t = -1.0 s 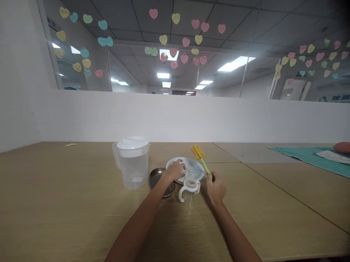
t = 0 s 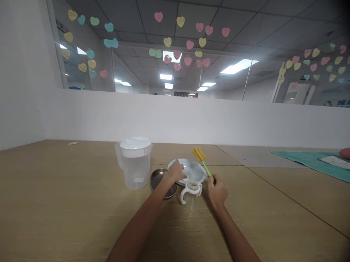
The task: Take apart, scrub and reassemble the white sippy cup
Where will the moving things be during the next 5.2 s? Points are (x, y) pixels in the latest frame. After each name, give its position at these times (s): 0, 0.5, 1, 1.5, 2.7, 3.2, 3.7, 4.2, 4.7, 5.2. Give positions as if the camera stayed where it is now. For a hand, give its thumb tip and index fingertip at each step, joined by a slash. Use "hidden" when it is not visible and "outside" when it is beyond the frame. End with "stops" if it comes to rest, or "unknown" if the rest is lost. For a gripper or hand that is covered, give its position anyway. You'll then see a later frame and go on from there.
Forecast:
clear dome cap: (184, 170) (184, 149) (184, 145) (188, 150) hidden hidden hidden hidden hidden (160, 173)
thin straw with white weighted ball: hidden hidden (189, 147) (190, 150) (163, 183) (163, 183) (163, 183) (163, 183) (163, 183) hidden
left hand: (186, 177)/(184, 170) (182, 146)/(181, 142) (186, 144)/(182, 140) (191, 152)/(191, 146) (161, 184)/(163, 179) (161, 178)/(162, 174) (161, 186)/(162, 180) (160, 180)/(162, 174) (172, 165)/(174, 165) (186, 180)/(185, 182)

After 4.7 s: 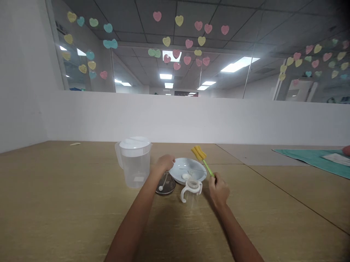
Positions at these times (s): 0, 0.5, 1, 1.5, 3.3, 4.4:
clear silicone nipple: hidden (189, 173) (189, 173) (189, 174) hidden (191, 156)
left hand: (172, 164)/(175, 164) (186, 179)/(185, 181) (190, 179)/(182, 181) (188, 180)/(186, 181) unknown

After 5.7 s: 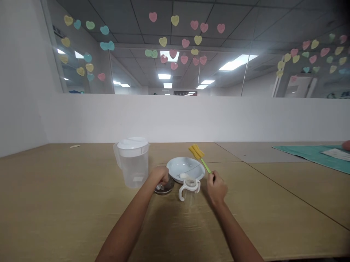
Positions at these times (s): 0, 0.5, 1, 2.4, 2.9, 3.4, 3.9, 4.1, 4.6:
white screw ring: (184, 175) (184, 175) (184, 175) (184, 175) (184, 175) (185, 169) (187, 163) (185, 153) (180, 147)
left hand: (163, 187)/(163, 186) (165, 189)/(165, 185) (168, 186)/(164, 184) (170, 189)/(169, 183) (174, 171)/(175, 167) (187, 179)/(189, 181) (187, 156)/(189, 158) (183, 145)/(186, 147) (189, 149)/(184, 145)

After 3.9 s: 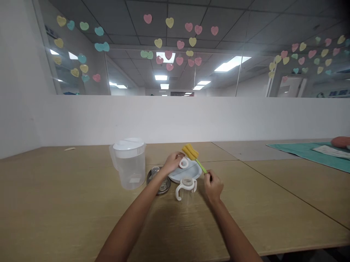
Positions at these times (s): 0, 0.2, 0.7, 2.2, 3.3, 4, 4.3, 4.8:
yellow sponge brush with green handle: (196, 159) (197, 160) (196, 160) (193, 160) (192, 162) (192, 162) (192, 162) (204, 156)
white screw ring: (184, 163) (181, 153) (177, 148) hidden (161, 180) (162, 185) (161, 188) hidden
left hand: (183, 156)/(185, 158) (179, 145)/(182, 148) (185, 149)/(180, 145) (159, 181)/(160, 173) (168, 182)/(167, 174) (169, 188)/(166, 180) (165, 192)/(163, 187) (188, 180)/(178, 182)

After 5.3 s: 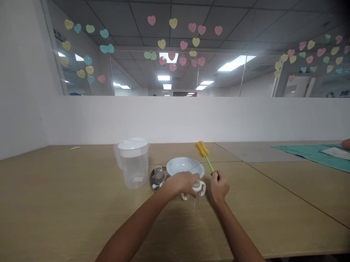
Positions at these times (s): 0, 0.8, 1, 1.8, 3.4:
yellow sponge brush with green handle: (207, 156) (195, 163) (192, 165) (192, 173) (206, 174)
clear sippy cup with white handles: (195, 191) (178, 157) (176, 158) (185, 166) (190, 191)
left hand: (198, 201)/(198, 184) (178, 165)/(181, 151) (173, 160)/(180, 152) (188, 166)/(192, 168) (192, 199)/(198, 183)
right hand: (215, 174)/(210, 175) (208, 177)/(204, 178) (208, 177)/(205, 180) (202, 178)/(201, 180) (207, 181)/(207, 181)

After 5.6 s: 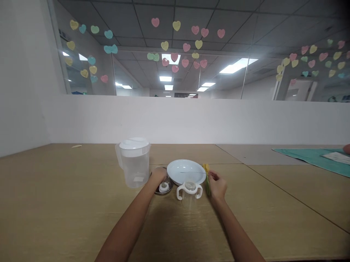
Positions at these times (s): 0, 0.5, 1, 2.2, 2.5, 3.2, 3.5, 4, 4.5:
clear silicone nipple: hidden hidden (187, 152) (188, 166) (189, 166) (191, 168) stops
left hand: (167, 183)/(167, 178) (159, 167)/(161, 164) (183, 156)/(186, 161) (186, 166)/(186, 169) (187, 166)/(187, 168) (188, 168)/(188, 172) stops
right hand: (209, 172)/(209, 172) (212, 173)/(214, 171) (217, 172)/(220, 171) (223, 168)/(218, 173) (223, 167)/(221, 176) (216, 166)/(213, 174) (215, 167)/(212, 175) (223, 167)/(214, 174) (213, 167)/(211, 174)

